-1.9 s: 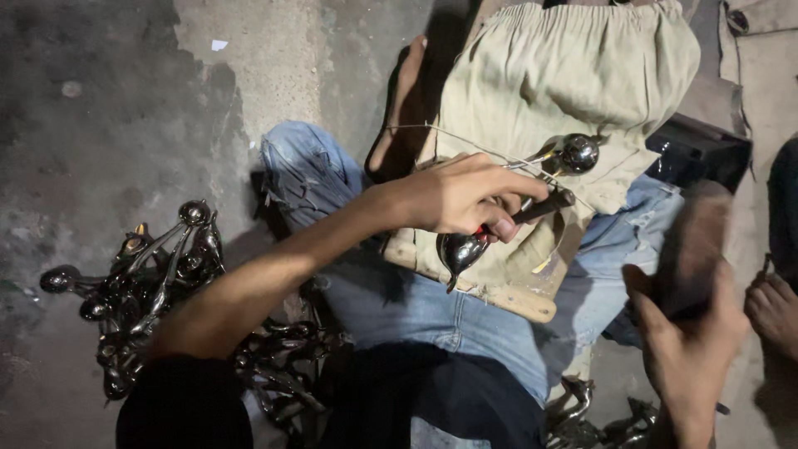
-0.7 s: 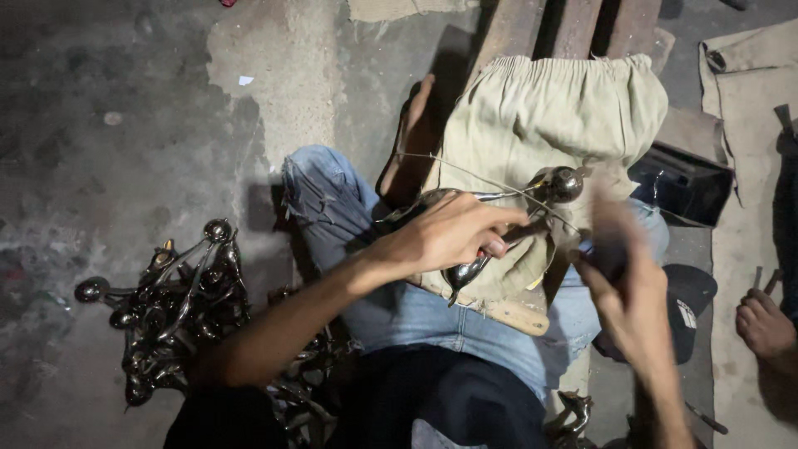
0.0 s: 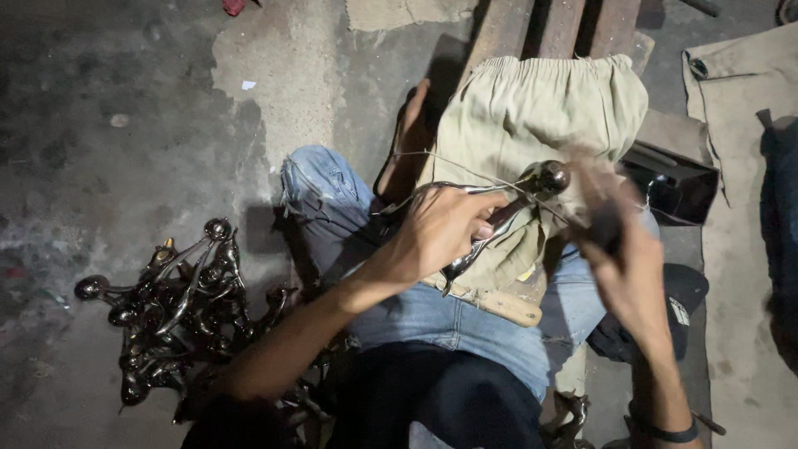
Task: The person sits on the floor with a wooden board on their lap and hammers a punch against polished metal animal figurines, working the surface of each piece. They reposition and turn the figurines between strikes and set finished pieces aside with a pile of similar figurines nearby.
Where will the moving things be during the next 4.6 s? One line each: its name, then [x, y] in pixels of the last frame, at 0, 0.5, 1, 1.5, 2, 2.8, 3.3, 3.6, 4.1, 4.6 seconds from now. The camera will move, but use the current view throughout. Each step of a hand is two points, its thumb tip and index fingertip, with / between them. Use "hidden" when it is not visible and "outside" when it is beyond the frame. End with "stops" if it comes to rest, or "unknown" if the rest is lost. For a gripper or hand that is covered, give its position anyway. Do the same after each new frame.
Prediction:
metal punch with red tip: [505, 212] [448, 190] [470, 172] [523, 218] [520, 213] [518, 231] [515, 241] [520, 230] stops
wooden mallet stick: [598, 206] [639, 176] [654, 216] [613, 269] [624, 259] [596, 280] [564, 290] [587, 291] [598, 297] [581, 266]
left hand: [486, 222]/[507, 198] [454, 209]/[453, 180] [478, 191]/[483, 174] [497, 232]/[538, 206] [499, 229]/[541, 204] [496, 232]/[538, 233] [497, 238]/[534, 239] [500, 233]/[541, 231] [501, 235]/[543, 230] [492, 225]/[541, 223]
right hand: [575, 238]/[616, 176] [585, 209]/[624, 186] [585, 213]/[622, 194] [560, 287]/[611, 262] [573, 290]/[646, 248] [547, 322]/[613, 277] [534, 330]/[604, 292] [540, 322]/[604, 292] [546, 313]/[616, 283] [565, 321]/[611, 264]

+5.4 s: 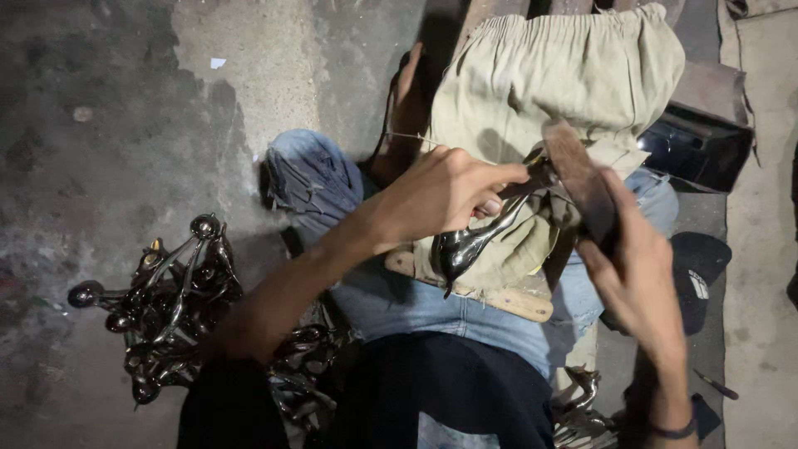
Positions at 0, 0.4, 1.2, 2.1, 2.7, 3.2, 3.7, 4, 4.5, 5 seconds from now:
metal punch with red tip: [514, 190] [487, 187] [436, 209] [470, 190] [515, 184] [529, 202] [527, 209] [523, 209] [507, 203] [480, 190]
wooden mallet stick: [583, 185] [525, 149] [469, 167] [559, 134] [627, 199] [646, 220] [621, 216] [633, 209] [668, 162] [578, 106]
left hand: [487, 193]/[523, 170] [468, 191]/[487, 172] [457, 200]/[457, 202] [463, 196]/[472, 199] [494, 206]/[518, 174] [504, 214]/[542, 187] [485, 209]/[532, 198] [494, 208]/[526, 197] [470, 202]/[505, 192] [463, 196]/[474, 182]
right hand: [592, 242]/[625, 168] [577, 193]/[597, 96] [539, 159]/[483, 123] [597, 194]/[576, 125] [584, 236]/[631, 194] [586, 252]/[627, 211] [587, 238]/[648, 185] [592, 229]/[648, 186] [601, 222]/[631, 159] [580, 169]/[599, 70]

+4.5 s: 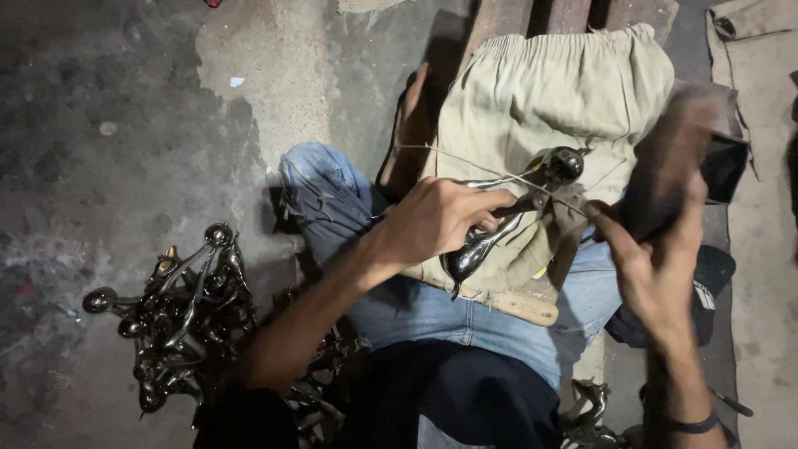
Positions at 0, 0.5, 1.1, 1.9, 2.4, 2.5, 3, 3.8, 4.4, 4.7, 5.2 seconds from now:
metal punch with red tip: [511, 208] [485, 198] [476, 199] [498, 195] [514, 209] [513, 211] [523, 229] [441, 211] [427, 230] [427, 245] [410, 177]
wooden mallet stick: [663, 168] [576, 115] [561, 122] [656, 161] [616, 189] [578, 203] [633, 239] [583, 160] [419, 193] [407, 216] [643, 219]
left hand: [476, 208]/[510, 198] [469, 203]/[480, 190] [468, 211]/[469, 197] [481, 206]/[492, 184] [499, 219]/[519, 195] [499, 226]/[520, 199] [497, 227]/[531, 218] [448, 218]/[447, 213] [446, 229]/[452, 232] [443, 234]/[445, 236] [435, 197]/[429, 186]
right hand: [602, 227]/[628, 165] [580, 175]/[594, 82] [575, 175]/[553, 117] [610, 202]/[684, 127] [578, 225]/[621, 150] [581, 245]/[611, 169] [573, 266]/[625, 210] [572, 195]/[591, 136] [521, 159]/[433, 148] [515, 166]/[405, 167] [553, 222]/[595, 196]

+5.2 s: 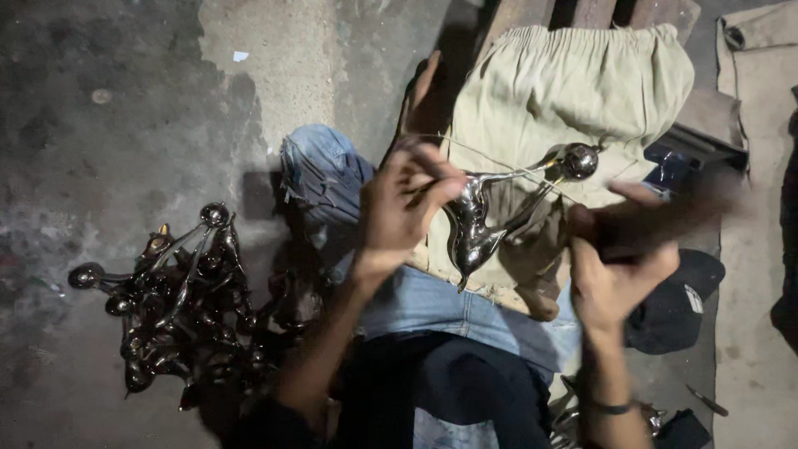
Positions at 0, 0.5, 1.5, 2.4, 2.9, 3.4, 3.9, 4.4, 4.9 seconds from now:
metal punch with red tip: [426, 165] [535, 205] [537, 231] [541, 226] [536, 231] [537, 228] [535, 223] [523, 214] [506, 201]
wooden mallet stick: [661, 218] [673, 233] [650, 244] [659, 245] [671, 252] [598, 243] [613, 247] [597, 229] [576, 191]
left hand: [450, 186]/[444, 175] [504, 213]/[548, 191] [500, 230]/[546, 228] [505, 227]/[558, 214] [502, 232]/[556, 224] [511, 225]/[563, 219] [491, 209]/[546, 207] [483, 207]/[539, 198] [484, 207]/[509, 185]
right hand: [568, 217]/[613, 193] [587, 255]/[621, 229] [570, 278]/[651, 243] [582, 268]/[634, 246] [587, 272]/[656, 260] [578, 269]/[626, 236] [586, 267]/[625, 233] [597, 256]/[641, 214] [617, 227]/[623, 172]

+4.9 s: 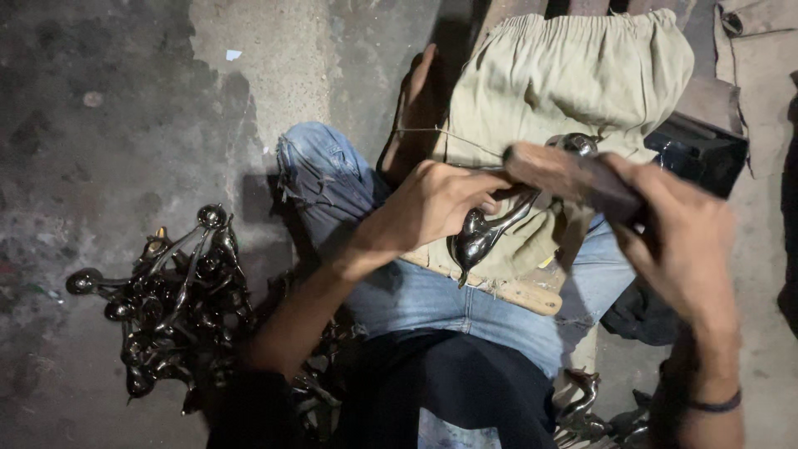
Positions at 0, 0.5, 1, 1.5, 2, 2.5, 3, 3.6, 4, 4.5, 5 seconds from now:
metal punch with red tip: [505, 193] [480, 189] [439, 194] [455, 188] [520, 200] [527, 213] [531, 220] [530, 222] [531, 231] [529, 231] [519, 216]
wooden mallet stick: [577, 181] [646, 79] [460, 129] [540, 140] [605, 198] [597, 228] [614, 246] [617, 257] [656, 269] [650, 269] [700, 225]
left hand: [484, 200]/[508, 177] [470, 192]/[478, 187] [449, 203]/[458, 204] [462, 193]/[465, 185] [499, 206]/[528, 185] [493, 201]/[539, 194] [490, 209]/[538, 204] [502, 209]/[549, 214] [488, 212]/[549, 221] [496, 212]/[548, 226] [473, 194]/[526, 201]
right hand: [620, 217]/[625, 160] [610, 165]/[624, 85] [604, 122]/[497, 95] [598, 191]/[579, 108] [585, 230]/[602, 220] [598, 249]/[604, 234] [598, 260]/[608, 242] [580, 274]/[600, 241] [597, 262]/[615, 246] [604, 278]/[604, 248] [612, 241]/[631, 206]

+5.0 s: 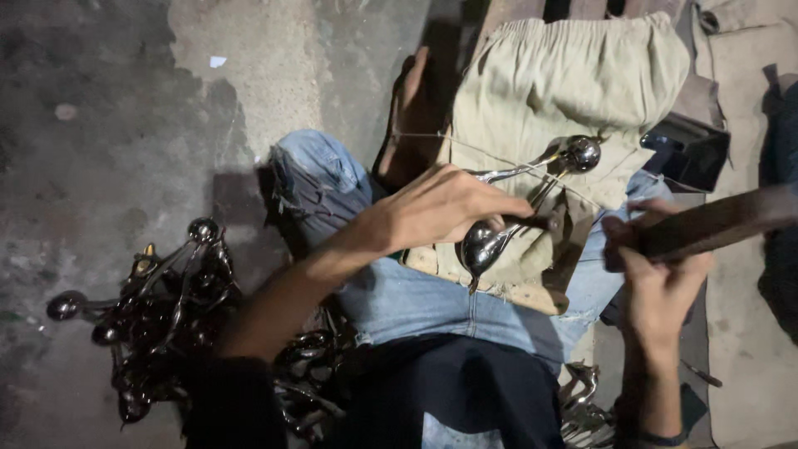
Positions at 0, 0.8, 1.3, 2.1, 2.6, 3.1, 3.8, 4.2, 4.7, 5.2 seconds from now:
metal punch with red tip: [524, 221] [483, 191] [499, 197] [505, 224] [388, 109] [385, 162] [469, 251] [571, 205] [590, 211] [611, 260]
wooden mallet stick: [704, 224] [647, 182] [593, 178] [657, 240] [563, 252] [469, 280] [628, 233] [671, 274] [724, 247] [741, 272]
polished metal deer figurine: [481, 243] [481, 243] [481, 243] [481, 243] [481, 243] [481, 243] [509, 245] [501, 253] stops
left hand: [475, 200]/[531, 206] [475, 201]/[479, 184] [482, 202]/[495, 187] [468, 212]/[512, 212] [413, 118]/[411, 107] [410, 182]/[393, 142] [489, 261]/[487, 252] [579, 235]/[582, 207] [570, 228]/[589, 207] [592, 258]/[626, 263]
right hand: [618, 243]/[636, 208] [620, 202]/[625, 159] [609, 210]/[606, 162] [626, 235]/[663, 195] [543, 277]/[556, 247] [492, 310]/[501, 286] [611, 263]/[638, 247] [629, 262]/[638, 261] [665, 245]/[678, 238] [670, 271]/[686, 261]

